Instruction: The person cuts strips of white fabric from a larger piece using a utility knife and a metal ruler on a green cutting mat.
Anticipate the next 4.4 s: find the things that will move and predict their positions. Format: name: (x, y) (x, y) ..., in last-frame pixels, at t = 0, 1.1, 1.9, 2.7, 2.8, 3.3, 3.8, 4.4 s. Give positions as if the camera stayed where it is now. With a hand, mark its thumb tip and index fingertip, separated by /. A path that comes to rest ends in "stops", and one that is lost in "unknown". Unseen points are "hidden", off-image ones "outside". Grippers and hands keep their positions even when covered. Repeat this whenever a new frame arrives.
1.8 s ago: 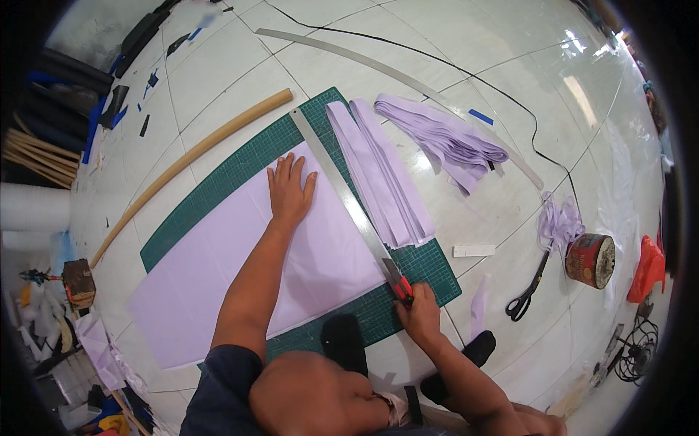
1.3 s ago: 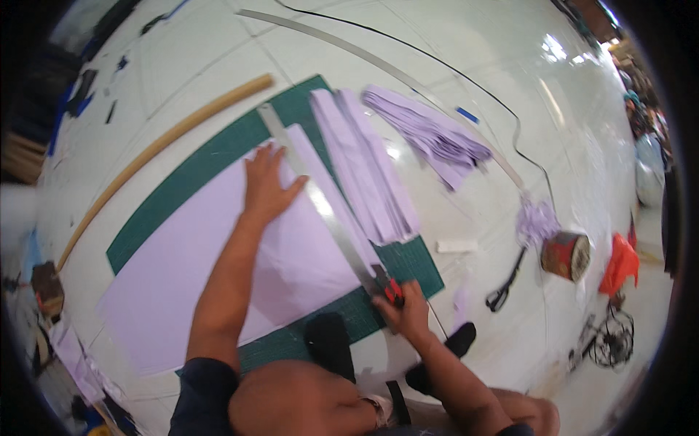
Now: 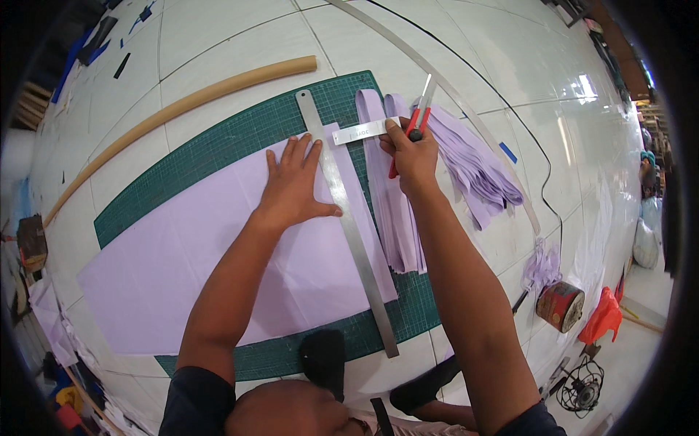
steel ruler: (345, 214) (342, 211) (361, 252) (360, 255) (352, 238) stops
red utility knife: (418, 118) (401, 114) (449, 277) (445, 274) (446, 274) (467, 257) (360, 180) (333, 151)
short white measuring strip: (364, 131) (351, 129) (413, 296) (415, 300) (415, 300) (449, 314) (467, 309) (467, 309)
left hand: (337, 213)/(316, 143) (333, 215)/(314, 146) (330, 210)/(310, 134) (332, 210)/(310, 134) (331, 209)/(310, 134) (338, 230)/(319, 162) (343, 245)/(325, 169) (346, 248)/(335, 173)
right hand: (393, 122)/(399, 125) (376, 123)/(383, 129) (428, 276)/(430, 272) (425, 275)/(428, 270) (429, 275)/(432, 270) (450, 262)/(455, 256) (352, 203)/(369, 197) (323, 167)/(341, 166)

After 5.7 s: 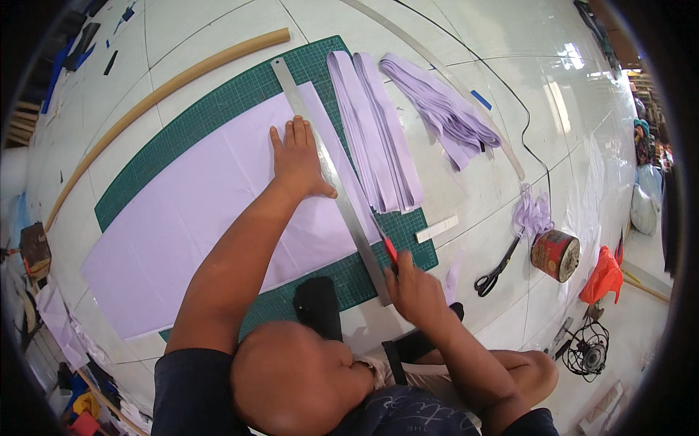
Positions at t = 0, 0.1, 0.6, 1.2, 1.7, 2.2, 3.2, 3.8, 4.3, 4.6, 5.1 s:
red utility knife: (390, 249) (374, 204) (330, 138) (326, 132) (370, 232) (388, 236) (329, 139) (392, 276) (383, 200) (331, 116) (311, 102)
left hand: (328, 195)/(303, 123) (331, 193)/(306, 123) (320, 168)/(307, 122) (317, 177)/(306, 123) (331, 194)/(305, 120) (329, 194)/(303, 121) (321, 180)/(306, 120) (331, 194)/(306, 119) (320, 161)/(298, 113) (320, 162)/(296, 99) (307, 151)/(294, 98)
right hand: (386, 268)/(401, 261) (373, 226)/(389, 220) (327, 160)/(342, 156) (327, 159)/(340, 153) (374, 253)/(383, 247) (387, 260)/(401, 253) (336, 165)/(345, 160) (397, 299)/(407, 292) (380, 226)/(392, 217) (335, 148)/(346, 137) (318, 127)/(325, 119)

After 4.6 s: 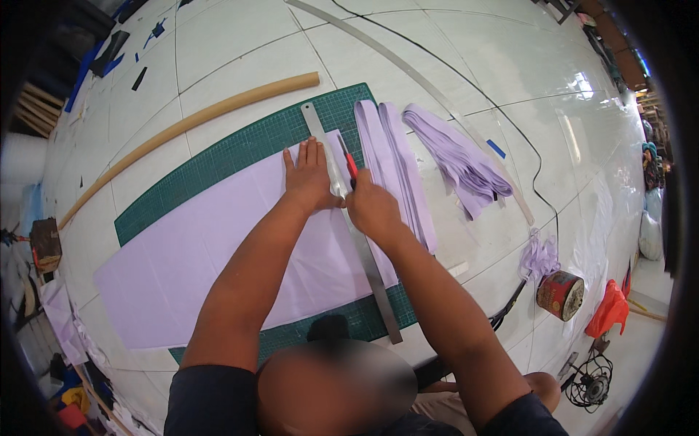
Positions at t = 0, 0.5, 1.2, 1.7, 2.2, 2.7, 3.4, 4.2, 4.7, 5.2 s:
steel ruler: (352, 220) (352, 220) (352, 220) (352, 220) (352, 220) (352, 220) (352, 226) (357, 225) (339, 197) (350, 212)
red utility knife: (351, 165) (332, 149) (362, 205) (336, 149) (338, 167) (381, 270) (427, 309) (383, 286) (381, 273) (387, 273)
pale lilac fabric strip: (360, 208) (360, 208) (360, 208) (360, 208) (360, 208) (360, 208) (364, 214) (359, 186) stops
left hand: (337, 206)/(317, 143) (325, 195)/(315, 143) (337, 208)/(315, 143) (324, 194)/(316, 142) (334, 204)/(315, 142) (339, 205)/(317, 140) (331, 135)/(322, 118) (319, 127)/(309, 111) (302, 187)/(285, 160) (303, 192)/(287, 166)
right hand: (353, 196)/(364, 186) (337, 175)/(344, 167) (369, 229)/(374, 220) (336, 174)/(345, 166) (345, 191)/(350, 183) (389, 291)/(392, 285) (419, 328)/(429, 322) (370, 304)/(386, 298) (369, 301)/(389, 289) (379, 296)/(397, 285)

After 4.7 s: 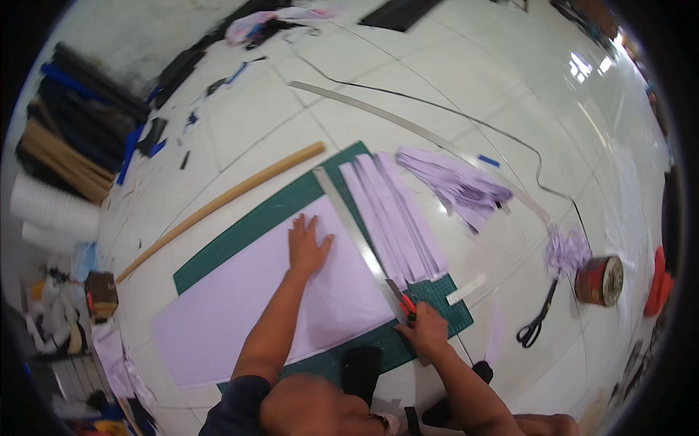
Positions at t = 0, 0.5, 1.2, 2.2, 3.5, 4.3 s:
steel ruler: (360, 242) (374, 252) (365, 266) hidden (365, 272) (361, 259)
red utility knife: (406, 303) (413, 303) (405, 331) (488, 286) (454, 289) (384, 175)
short white measuring strip: (466, 289) (466, 289) (466, 289) (458, 296) (409, 298) (349, 192)
right hand: (398, 330)/(416, 316) (408, 325)/(423, 312) (396, 343)/(410, 336) (472, 291)/(482, 286) (431, 291)/(442, 285) (367, 186)/(378, 183)

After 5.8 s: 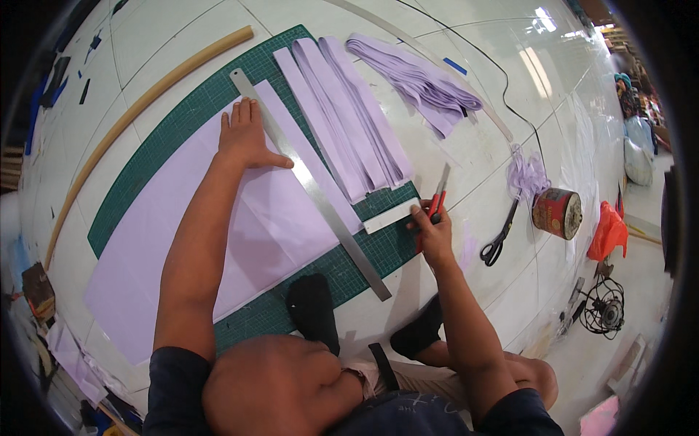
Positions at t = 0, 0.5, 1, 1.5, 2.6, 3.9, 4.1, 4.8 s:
red utility knife: (436, 204) (412, 203) (413, 204) (406, 172) (267, 105) (379, 265) (381, 262) (268, 103)
short white measuring strip: (391, 216) (379, 220) (380, 219) (396, 231) hidden (400, 198) stops
left hand: (284, 168)/(251, 101) (283, 167)/(250, 100) (284, 167)/(250, 100) (285, 171)/(251, 110) (293, 177)/(262, 114) stops
right hand: (413, 206)/(418, 201) (390, 209)/(398, 202) (392, 210)/(399, 204) (397, 187)/(406, 177) (276, 138)/(277, 121) (382, 286)/(392, 277) (383, 281)/(394, 272) (279, 138)/(281, 120)

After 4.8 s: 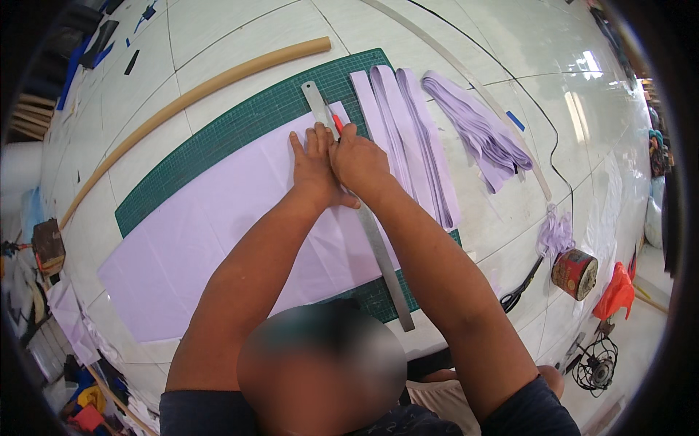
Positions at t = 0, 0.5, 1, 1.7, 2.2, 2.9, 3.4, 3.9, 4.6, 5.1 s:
red utility knife: (337, 124) (357, 168) (414, 296) (341, 127) (336, 121) (414, 300) (348, 140) (340, 131) (339, 132) (397, 268)
right hand: (343, 164)/(348, 145) (355, 192)/(368, 184) (414, 315)/(425, 308) (336, 144)/(351, 146) (331, 138)/(345, 139) (415, 322)/(425, 316) (344, 165)/(361, 162) (335, 149)/(351, 151) (340, 159)/(351, 153) (398, 289)/(409, 283)

